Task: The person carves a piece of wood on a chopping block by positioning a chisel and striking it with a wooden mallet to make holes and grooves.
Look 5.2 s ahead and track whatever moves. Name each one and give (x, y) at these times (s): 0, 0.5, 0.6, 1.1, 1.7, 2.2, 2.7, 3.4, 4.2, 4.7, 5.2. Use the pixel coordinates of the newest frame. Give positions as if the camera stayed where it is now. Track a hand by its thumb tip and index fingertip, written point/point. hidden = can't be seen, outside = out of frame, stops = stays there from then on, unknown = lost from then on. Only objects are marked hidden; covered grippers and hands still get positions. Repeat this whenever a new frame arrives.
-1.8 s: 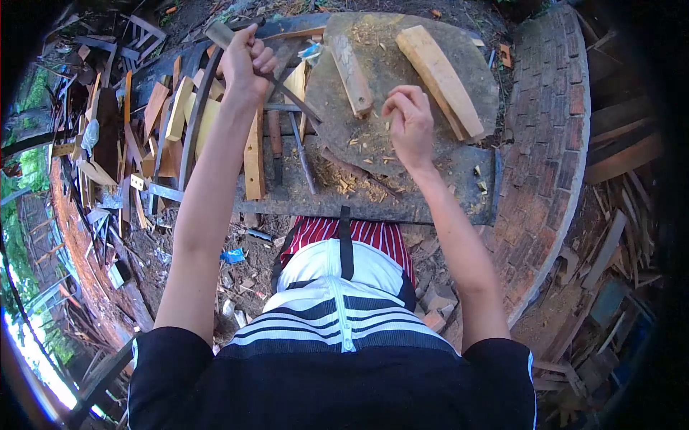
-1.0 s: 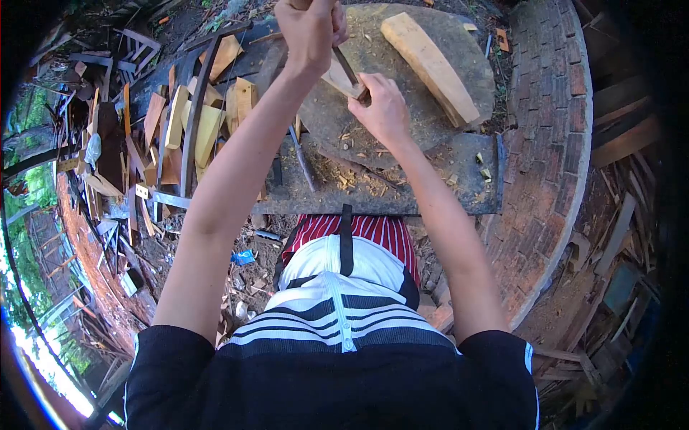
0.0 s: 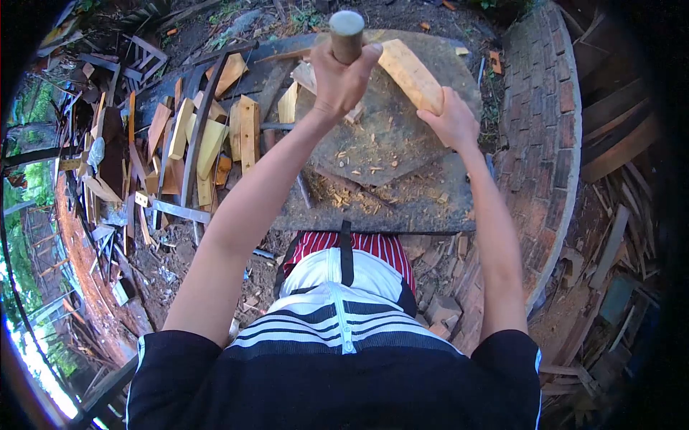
wooden-handled chisel: (346, 49) (346, 54) (347, 51) (353, 50) (329, 51) (295, 55) (259, 77) (265, 48) (300, 42) (326, 47) (328, 44)
large pale wooden mallet block: (422, 86) (408, 21) (518, 40) (420, 92) stops
small wood piece with holes: (314, 83) (314, 83) (314, 83) (314, 83) (329, 92) (331, 88) (327, 99) (355, 116) (338, 114) (326, 102) (325, 102)
left hand: (374, 44)/(365, 54) (377, 51)/(369, 57) (375, 54)/(368, 57) (379, 51)/(370, 58) (333, 10)/(328, 21) (296, 16)/(290, 25) (251, 29)/(244, 46) (239, 2)/(236, 21) outside/(288, 8) (334, 3)/(325, 15) (338, 4)/(329, 13)
right hand: (419, 114)/(442, 92) (411, 48)/outside (470, 34)/outside (411, 116)/(431, 79) (340, 119)/(353, 101) (338, 117)/(354, 103) (343, 81)/(316, 70) (349, 132)/(368, 115) (359, 109)/(339, 77) (353, 102)/(346, 78) (355, 99)/(343, 75)

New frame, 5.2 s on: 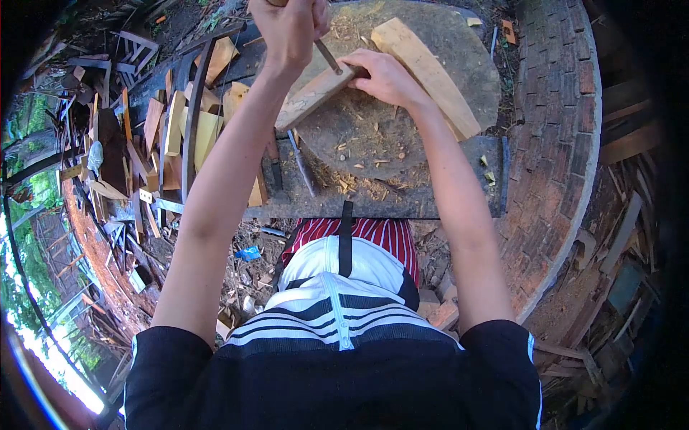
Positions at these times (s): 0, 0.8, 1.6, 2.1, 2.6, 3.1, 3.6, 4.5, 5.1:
wooden-handled chisel: (309, 30) (313, 32) (322, 1) outside outside (280, 27) (263, 58) (209, 80) (279, 30)
large pale wooden mallet block: (430, 74) (430, 74) (433, 16) outside (433, 49) (440, 54) stops
small wood piece with holes: (315, 95) (316, 93) (299, 113) (299, 113) (299, 113) (324, 118) (313, 114) (327, 111) (346, 106)
left hand: outside outside outside outside outside outside (228, 37)/(230, 49) (169, 55)/(177, 68) outside
right hand: (355, 82)/(338, 56) (355, 83)/(339, 57) (429, 50)/(449, 27) unknown

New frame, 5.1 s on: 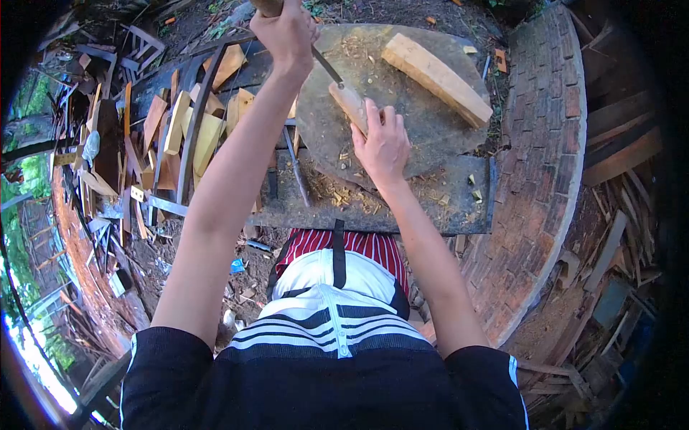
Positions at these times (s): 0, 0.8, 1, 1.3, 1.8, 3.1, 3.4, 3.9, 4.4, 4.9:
wooden-handled chisel: (304, 39) (335, 31) (338, 33) (337, 37) (329, 37) (339, 34) (341, 28) (333, 20) (331, 18) (325, 15)
large pale wooden mallet block: (438, 77) (438, 77) (438, 77) (438, 77) (438, 77) (438, 77) (438, 77) (450, 5) outside (413, 80)
left hand: outside/(293, 8) outside/(349, 17) (363, 0)/(354, 21) outside/(350, 18) outside/(342, 16) (368, 17)/(353, 27) (366, 16)/(357, 21) (360, 12)/(351, 20) (358, 9)/(349, 18) (351, 7)/(343, 18)
right hand: (355, 127)/(368, 101) (354, 128)/(368, 100) (354, 128)/(368, 101) (355, 128)/(369, 101) (356, 127)/(368, 101) (355, 128)/(369, 101) (369, 115)/(394, 86) (439, 29)/(459, 1) unknown

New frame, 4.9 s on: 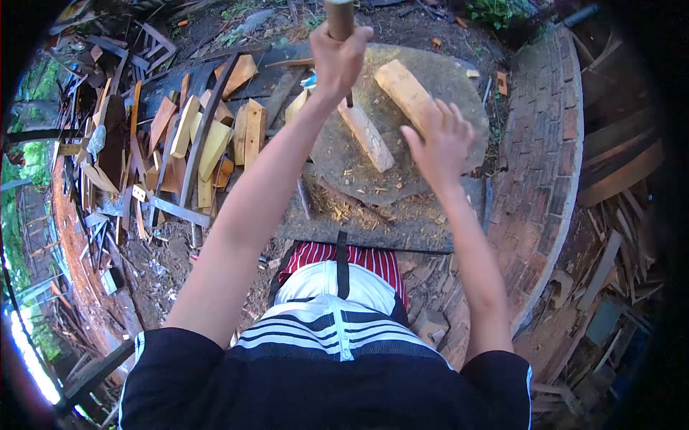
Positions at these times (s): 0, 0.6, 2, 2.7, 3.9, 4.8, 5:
wooden-handled chisel: (342, 37) (334, 55) (357, 65) (352, 51) (304, 60) (242, 119) (240, 107)
large pale wooden mallet block: (418, 103) (422, 111) (422, 111) (480, 43) (420, 106) stops
small wood piece with holes: (366, 134) (363, 129) (364, 138) (370, 142) (364, 129) (364, 150) (354, 146)
left hand: (368, 31)/(359, 41) (338, 17)/(332, 21) (379, 43)/(366, 54) (374, 31)/(362, 48) (293, 16)/(288, 29) (206, 94)/(212, 105) (202, 79)/(208, 92)
right hand: (407, 129)/(426, 95) (359, 144)/(372, 111) (359, 143)/(373, 112) (462, 62)/(479, 29) (354, 146)/(370, 114) (380, 148)/(354, 157) (359, 157)/(367, 134)

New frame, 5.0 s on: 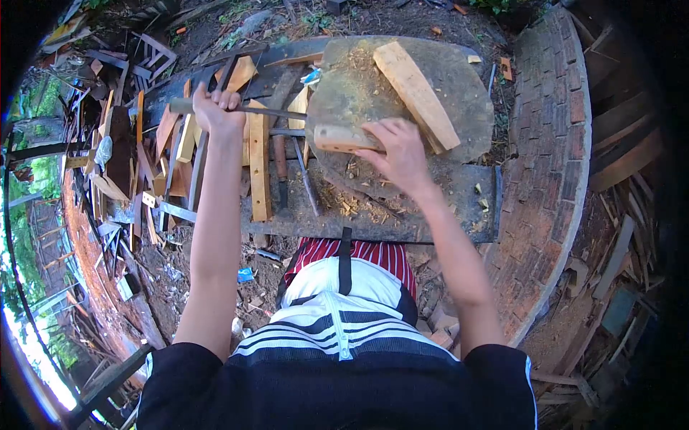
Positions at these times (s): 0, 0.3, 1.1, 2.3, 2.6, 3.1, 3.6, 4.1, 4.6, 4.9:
wooden-handled chisel: (238, 109) (247, 86) (304, 75) (317, 75) (319, 79) (323, 82) (330, 58) (331, 66) (290, 75) (230, 117)
large pale wooden mallet block: (418, 95) (418, 95) (418, 95) (416, 91) (464, 56) (348, 54) (426, 85) (434, 94) stops
small wood piece with holes: (353, 139) (346, 111) (343, 108) (339, 122) (339, 122) (339, 122) (339, 122) (337, 107) stops
left hand: (198, 84)/(205, 96) (218, 45)/(223, 64) (313, 36)/(305, 53) (341, 68)/(339, 73) (340, 73)/(338, 78) (348, 75)/(342, 84) (352, 62)/(346, 66) (344, 26)/(341, 38) (277, 30)/(273, 44) (217, 77)/(216, 93)
right hand: (361, 150)/(366, 126) (364, 98)/(344, 95) (362, 93)/(337, 88) (413, 115)/(429, 79) (435, 75)/(453, 8) (351, 86)/outside (428, 105)/(424, 67) (343, 91)/(325, 83) (341, 90)/(326, 82) (344, 87)/(327, 77)

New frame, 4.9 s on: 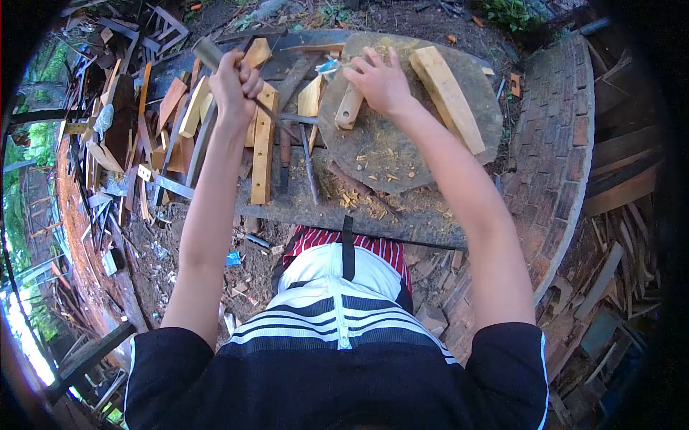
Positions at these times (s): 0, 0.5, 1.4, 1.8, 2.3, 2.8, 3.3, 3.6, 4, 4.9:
wooden-handled chisel: (248, 94) (230, 110) (308, 46) (337, 36) (341, 42) (351, 41) (352, 48) (345, 55) (355, 63) (358, 63)
small wood piece with holes: (353, 97) (383, 119) (369, 112) stops
left hand: (240, 51)/(236, 66) (217, 67)/(215, 86) (299, 1)/(298, 24) outside/(327, 8) outside/(344, 15) outside/(354, 15) outside/(350, 4) outside/(344, 8) outside/(361, 12) outside/(366, 15)
right hand: (362, 80)/(347, 68) (393, 120)/(379, 130) (364, 131)/(384, 106) stops

